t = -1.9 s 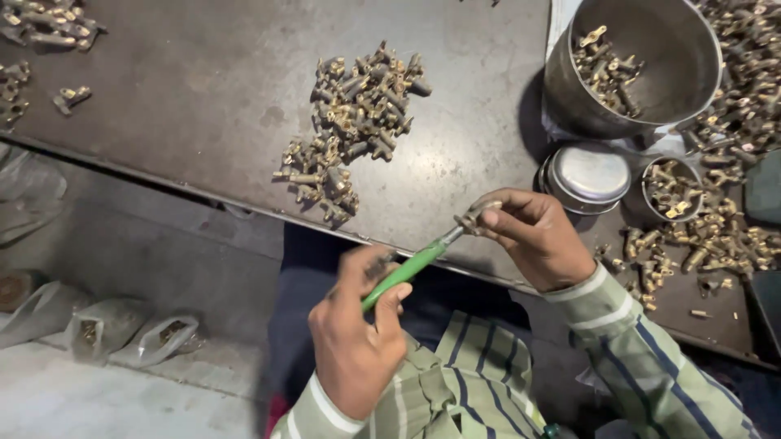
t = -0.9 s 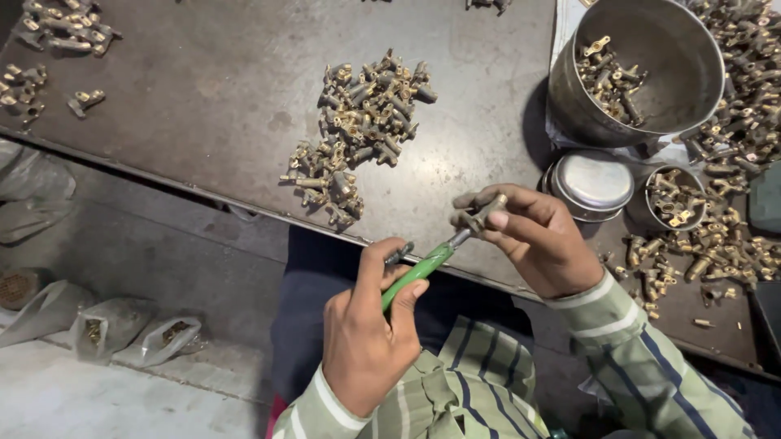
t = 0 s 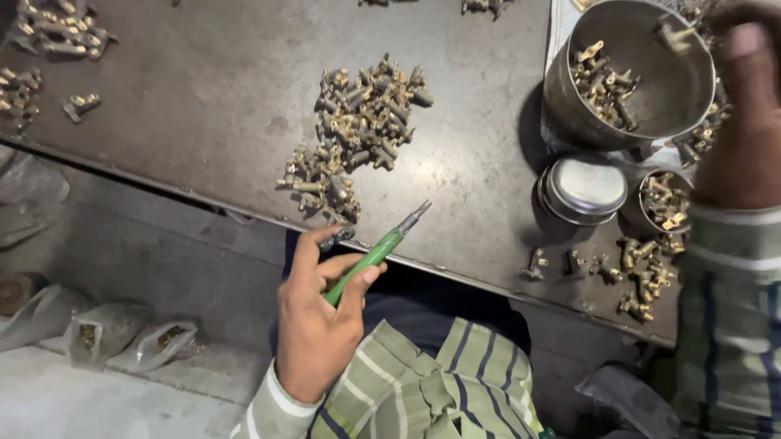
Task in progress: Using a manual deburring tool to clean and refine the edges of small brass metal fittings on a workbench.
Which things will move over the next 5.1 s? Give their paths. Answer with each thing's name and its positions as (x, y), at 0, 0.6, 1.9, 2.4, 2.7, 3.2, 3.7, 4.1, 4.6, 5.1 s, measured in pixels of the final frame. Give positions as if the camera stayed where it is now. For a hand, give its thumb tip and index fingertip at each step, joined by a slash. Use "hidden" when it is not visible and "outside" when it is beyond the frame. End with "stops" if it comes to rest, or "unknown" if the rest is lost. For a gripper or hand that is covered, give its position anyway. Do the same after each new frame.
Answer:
green-handled deburring tool: (377, 254) (346, 255) (377, 307) (398, 281) (411, 273) (470, 286) (530, 315) (533, 318) (532, 310) (400, 255)
small brass fitting: (420, 98) (434, 102) (422, 265) (430, 224) (489, 209) hidden hidden hidden hidden (473, 224)
left hand: (366, 266)/(343, 230) (337, 272)/(311, 241) (362, 320)/(344, 284) (382, 291)/(371, 265) (391, 283)/(374, 250) (424, 284)/(395, 236) (397, 280)/(439, 219) (384, 283)/(441, 222) (425, 288)/(453, 228) (380, 274)/(361, 249)
right hand: (709, 62)/(701, 36) (433, 104)/(436, 91) (442, 243)/(419, 248) (447, 212)/(434, 200) (510, 190)/(477, 190) (478, 253)/(451, 245) (501, 274)/(475, 246) (509, 267)/(472, 247) (506, 255)/(467, 239) (493, 206)/(463, 191)

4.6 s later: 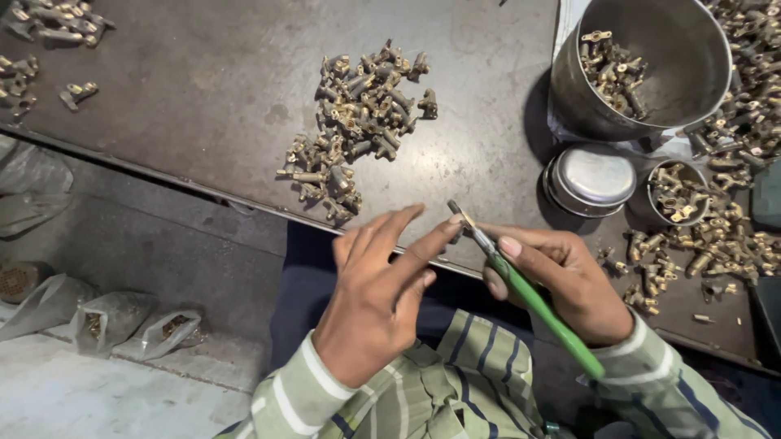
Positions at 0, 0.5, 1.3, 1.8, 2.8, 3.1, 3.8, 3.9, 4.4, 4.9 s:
green-handled deburring tool: (535, 302) (401, 246) (411, 250) (424, 262) (420, 262) (410, 254) (420, 252) (427, 249) (425, 254) (401, 253)
small brass fitting: hidden (476, 214) (476, 202) (484, 211) (490, 208) (471, 216) (525, 183) (522, 189) (474, 209) (469, 216)
left hand: (425, 279)/(454, 218) (379, 265)/(361, 240) (375, 274)/(373, 238) (393, 273)/(395, 246) (405, 268)/(386, 231) (391, 272)/(385, 243) (403, 268)/(388, 234) (414, 273)/(402, 232) (407, 275)/(411, 242) (361, 283)/(380, 257)
right hand: (509, 246)/(469, 230) (496, 196)/(466, 181) (500, 200)/(486, 180) (497, 210)/(486, 196) (520, 216)/(502, 199) (484, 205)/(473, 202) (558, 161)/(529, 165) (548, 168)/(522, 172) (500, 204)/(490, 183) (490, 208)/(473, 206)

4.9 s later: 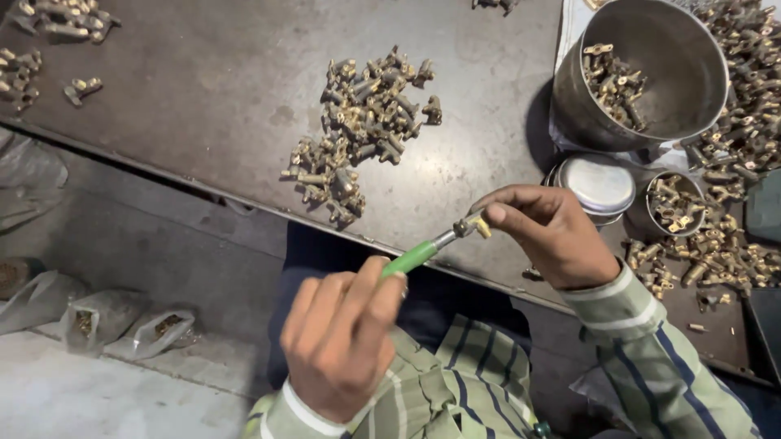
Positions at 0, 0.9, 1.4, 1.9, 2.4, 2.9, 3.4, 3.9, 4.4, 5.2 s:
green-handled deburring tool: (410, 260) (387, 254) (345, 252) (430, 239) (385, 289) (350, 285) (418, 276) (513, 311) (538, 327) (406, 252)
small brass fitting: (432, 111) (432, 111) (440, 120) (468, 195) (419, 239) (372, 250) hidden hidden hidden (465, 242)
left hand: (369, 289)/(390, 264) (375, 261)/(350, 229) (336, 264)/(308, 236) (416, 264)/(413, 227) (378, 302)/(357, 270) (343, 298)/(325, 271) (410, 286)/(380, 242) (418, 294)/(405, 229) (386, 268)/(437, 225) (385, 270)/(370, 241)
right hand: (494, 217)/(477, 214) (570, 95)/(561, 94) (434, 122)/(441, 112) (483, 208)/(477, 195) (442, 265)/(437, 251) (449, 229)/(441, 208) (493, 208)/(472, 215) (494, 268)/(474, 239) (505, 274)/(473, 251) (479, 221)/(452, 205)

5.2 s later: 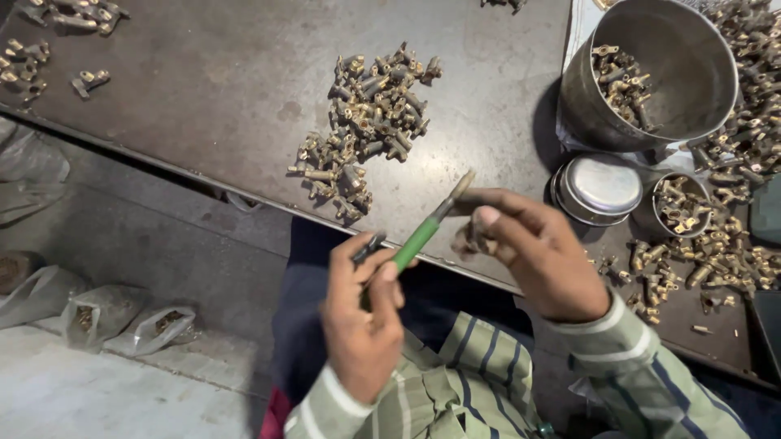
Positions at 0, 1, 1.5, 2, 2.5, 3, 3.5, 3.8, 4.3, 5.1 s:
green-handled deburring tool: (411, 248) (420, 271) (428, 261) (439, 265) (429, 266) (439, 274) (427, 269) (427, 260) (409, 256) (361, 251)
small brass fitting: (476, 235) (503, 221) (490, 211) (501, 212) (497, 221) (552, 177) (496, 222) (489, 219) (657, 95) hidden
left hand: (390, 266)/(375, 236) (397, 278)/(382, 238) (413, 271)/(396, 233) (429, 275)/(416, 243) (416, 278)/(407, 252) (414, 274)/(415, 247) (413, 280)/(401, 246) (391, 286)/(409, 266) (401, 266)/(375, 228) (353, 264)/(328, 237)
right hand: (486, 217)/(458, 201) (530, 230)/(508, 205) (505, 209)/(490, 199) (520, 206)/(506, 203) (519, 199)/(487, 191) (583, 172)/(562, 161) (510, 228)/(494, 199) (502, 225)/(489, 214) (663, 94)/(667, 88) (446, 72)/(447, 65)

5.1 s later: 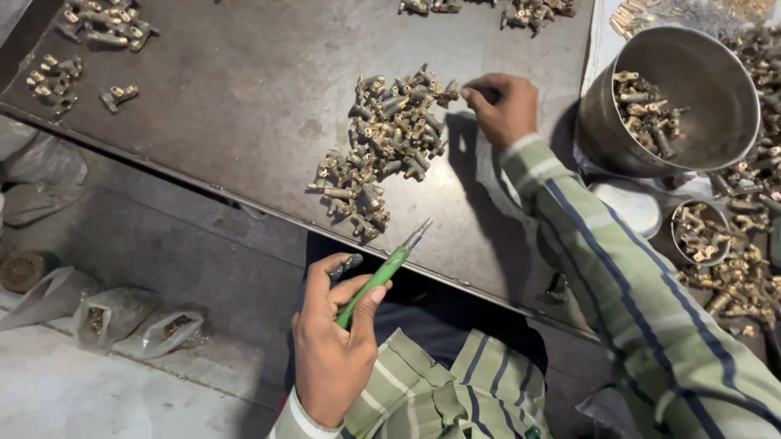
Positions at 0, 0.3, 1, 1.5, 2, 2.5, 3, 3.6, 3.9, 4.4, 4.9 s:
green-handled deburring tool: (383, 274) (406, 266) (458, 269) (378, 304) (450, 302) (546, 341) (559, 356) (488, 280) (438, 285) (450, 292) (461, 284)
small brass fitting: (450, 93) (453, 96) (490, 243) (412, 271) hidden hidden hidden hidden (534, 239) (528, 249) (524, 242)
left hand: (375, 287)/(350, 259) (396, 276)/(370, 246) (430, 302)/(446, 263) (374, 315)/(356, 285) (440, 305)/(415, 261) (443, 310)/(453, 250) (414, 300)/(469, 257) (489, 328)/(443, 255) (418, 300)/(402, 274) (430, 301)/(421, 264) (438, 296)/(440, 275)
right hand: (466, 92)/(468, 85) (451, 94)/(453, 84) (491, 231)/(482, 228) (485, 226)/(463, 218) (514, 244)/(490, 243) (515, 298)/(490, 273) (523, 299)/(490, 277) (499, 250)/(485, 248) (546, 220)/(519, 208) (537, 245)/(510, 216) (530, 237)/(512, 231)

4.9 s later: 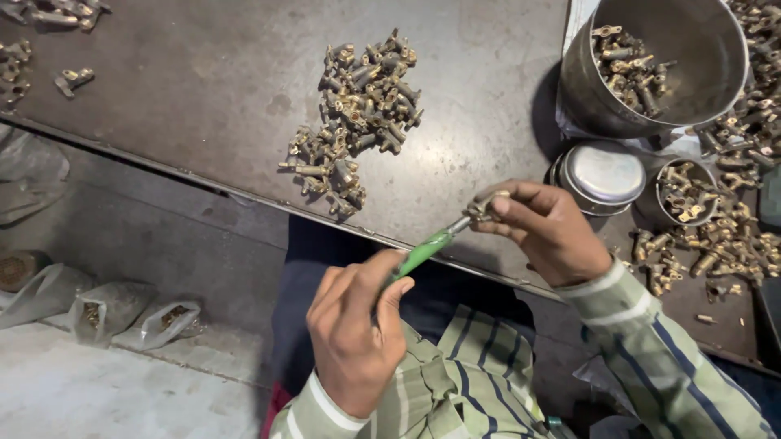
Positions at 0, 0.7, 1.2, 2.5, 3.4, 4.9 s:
green-handled deburring tool: (419, 255) (434, 265) (427, 261) (414, 262) (384, 260) (367, 299)
left hand: (399, 269)/(393, 246) (413, 273)/(406, 243) (415, 271)/(398, 231) (393, 282)/(384, 256) (372, 271)/(350, 237) (358, 309)/(334, 283)
right hand: (502, 206)/(485, 201) (506, 211)/(492, 204) (508, 215)/(485, 196) (510, 187)/(479, 183) (568, 130)/(567, 119) (468, 198)/(448, 195)

